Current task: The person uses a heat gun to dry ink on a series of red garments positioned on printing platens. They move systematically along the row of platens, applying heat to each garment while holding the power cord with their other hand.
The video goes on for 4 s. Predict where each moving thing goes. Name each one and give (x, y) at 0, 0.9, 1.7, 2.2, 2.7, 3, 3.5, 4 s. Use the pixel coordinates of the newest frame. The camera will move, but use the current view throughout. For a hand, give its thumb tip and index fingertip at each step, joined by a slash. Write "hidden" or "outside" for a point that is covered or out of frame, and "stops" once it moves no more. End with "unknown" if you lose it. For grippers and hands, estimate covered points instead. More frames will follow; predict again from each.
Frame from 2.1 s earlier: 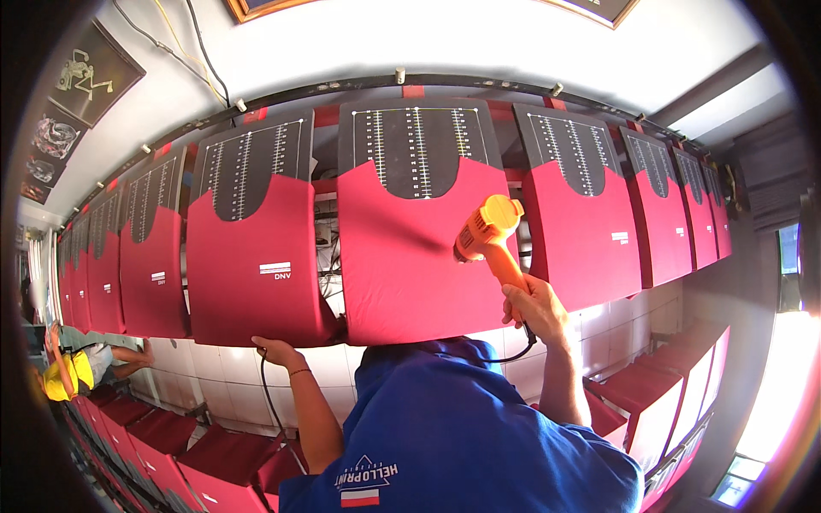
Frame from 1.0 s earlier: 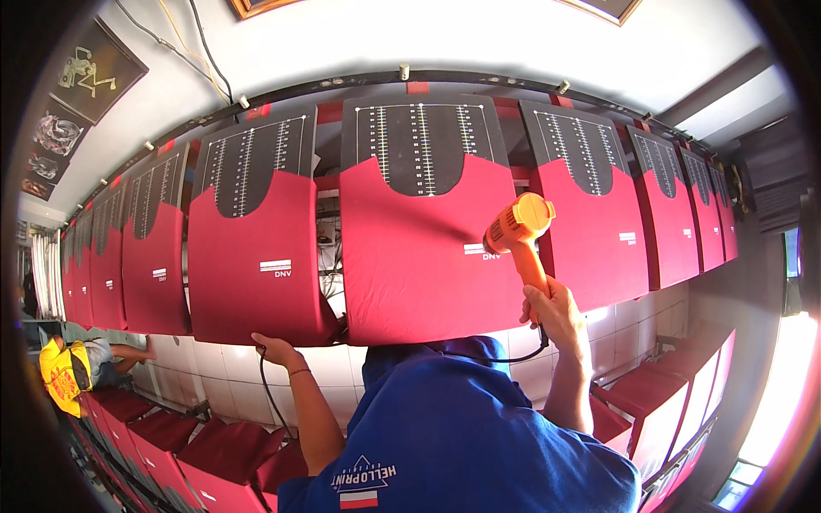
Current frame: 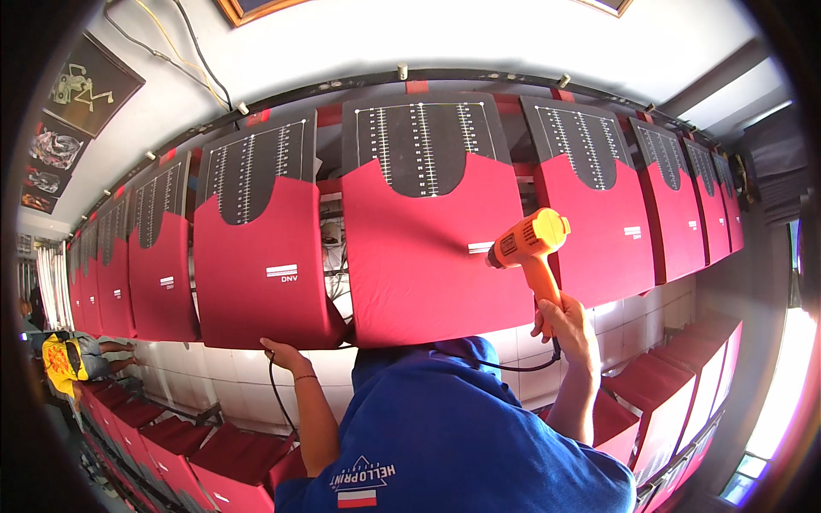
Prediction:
orange heat gun: (532, 248) (250, 257) (255, 260) (270, 260) (279, 274) (272, 275) (166, 272) (134, 274)
black power cord: (271, 363) (178, 356) (177, 349) (177, 347) (179, 351) (192, 363) (150, 347) (131, 345)
left hand: (259, 339)/(268, 338) (172, 339)/(182, 334) (168, 330)/(182, 330) (172, 328)/(184, 326) (171, 330)/(187, 331) (172, 352)/(188, 351) (136, 343)/(147, 340) (124, 331)/(136, 330)
right hand: (541, 300)/(539, 308) (258, 309)/(269, 314) (260, 314)/(269, 318) (274, 310)/(285, 316) (283, 326)/(293, 335) (275, 327)/(285, 331) (168, 313)/(176, 317) (135, 309)/(142, 314)

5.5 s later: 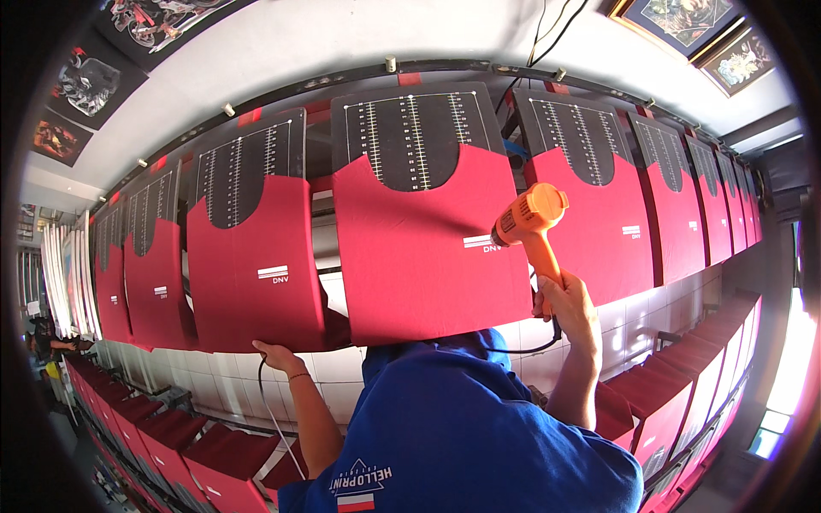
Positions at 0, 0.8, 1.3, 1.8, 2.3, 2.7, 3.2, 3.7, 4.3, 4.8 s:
orange heat gun: (531, 223) (528, 237) (389, 238) (235, 261) (231, 260) (237, 261) (253, 263) (262, 264) (244, 276) (138, 289)
black power cord: (262, 363) (264, 362) (232, 361) (181, 359) (180, 356) (180, 356) (180, 356) (180, 356) (179, 356) (142, 356)
left hand: (252, 340)/(264, 338) (253, 340)/(264, 336) (215, 355)/(228, 350) (170, 344)/(182, 342) (169, 338)/(181, 337) unknown
right hand: (540, 278)/(539, 286) (533, 294)/(531, 301) (399, 303)/(406, 309) (244, 313)/(255, 319) (238, 313)/(249, 318) (243, 316)/(253, 319) (256, 317)/(267, 321) (265, 318)/(275, 324) (245, 328)/(255, 332) (141, 324)/(148, 327)

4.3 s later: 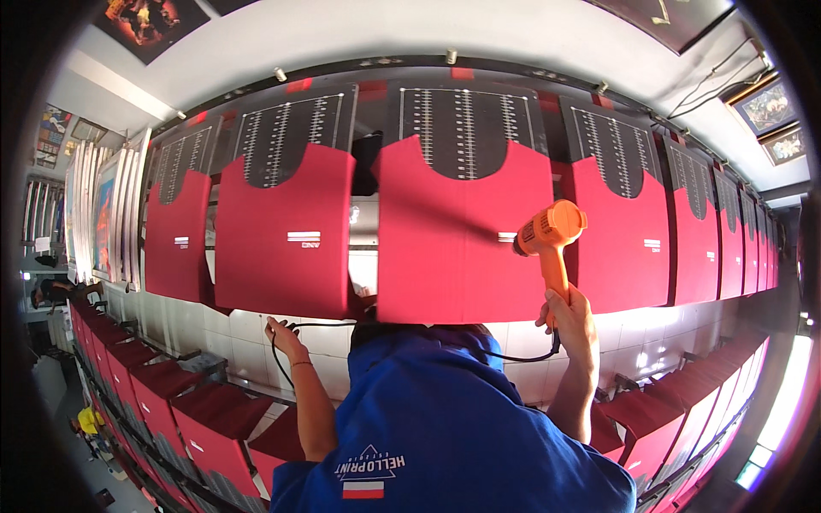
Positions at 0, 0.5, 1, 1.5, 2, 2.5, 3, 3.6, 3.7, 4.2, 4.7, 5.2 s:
orange heat gun: (552, 236) (297, 228) (271, 220) (274, 222) (288, 221) (299, 226) (294, 237) (283, 235) (268, 231) (153, 229) stops
black power cord: (282, 327) (206, 320) (195, 310) (194, 309) (193, 309) (194, 308) (194, 309) (192, 312) (187, 315) (167, 316) (202, 330) (212, 321)
left hand: (267, 316)/(273, 317) (198, 307)/(203, 309) (187, 290)/(195, 295) (187, 289)/(194, 295) (186, 290)/(195, 296) (186, 289)/(195, 296) (187, 290)/(195, 295) (185, 294)/(195, 296) (180, 298)/(189, 299) (154, 315)/(158, 313) (190, 328)/(201, 329) (203, 317)/(216, 320)
right hand: (550, 289)/(545, 294) (306, 281)/(312, 287) (271, 273)/(281, 279) (274, 275)/(284, 281) (286, 276)/(294, 281) (297, 278)/(305, 284) (294, 289)/(301, 295) (278, 288)/(286, 293) (262, 284)/(271, 289) (153, 261)/(162, 261) stops

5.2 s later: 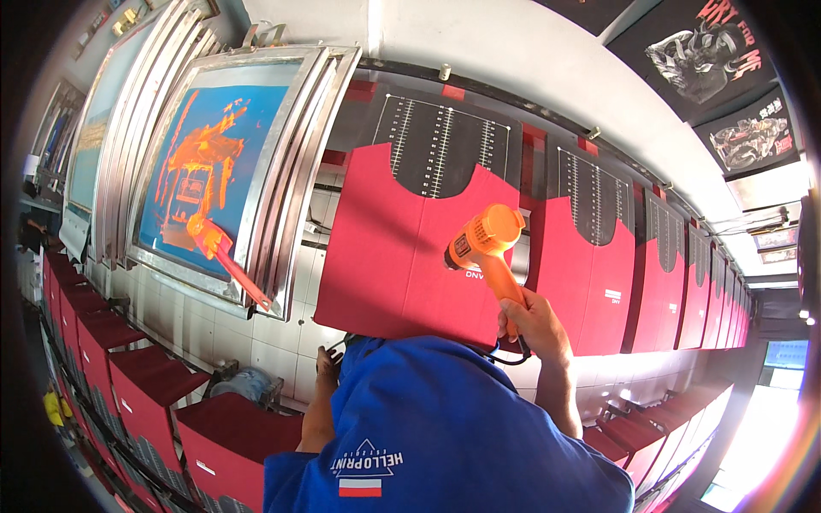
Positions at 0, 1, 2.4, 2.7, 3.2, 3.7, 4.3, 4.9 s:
orange heat gun: (489, 245) (513, 255) (494, 264) (491, 256) (495, 269) (423, 223) (121, 371) (113, 381)
black power cord: (333, 348) (334, 346) (328, 341) (330, 331) (342, 369) (315, 393) (226, 421) (139, 408)
left hand: (321, 342)/(335, 346) (322, 342)/(335, 345) (317, 337)/(329, 339) (317, 328)/(330, 329) (331, 367)/(343, 368) (306, 389)/(315, 385) (212, 413)/(224, 411) (127, 398)/(133, 392)
right hand: (502, 302)/(500, 307) (517, 314)/(516, 317) (513, 317)/(509, 321) (513, 299)/(507, 301) (490, 281)/(480, 273) (426, 307)/(409, 289) (153, 395)/(150, 383) (125, 386)/(119, 379)

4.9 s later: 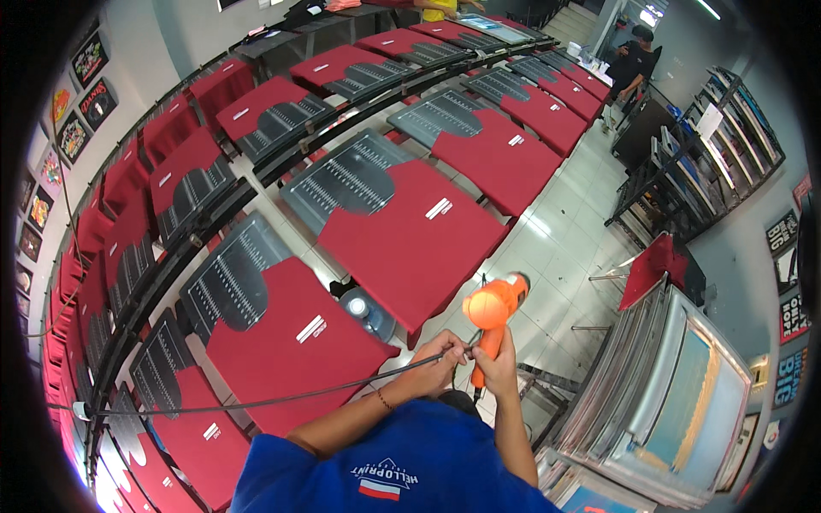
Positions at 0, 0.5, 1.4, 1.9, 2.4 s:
orange heat gun: (493, 313) (557, 178) (578, 163) (585, 169) (571, 165)
black power cord: (436, 358) (440, 266) (429, 263) (416, 252) (407, 251)
left hand: (461, 355)/(460, 355) (427, 261)/(403, 250) (462, 227)/(435, 218) (311, 341)/(295, 366) (328, 318)/(305, 338)
right hand: (475, 354)/(487, 327) (547, 208)/(554, 192) (575, 183)/(578, 175) (583, 186)/(585, 179) (571, 182)/(573, 178)

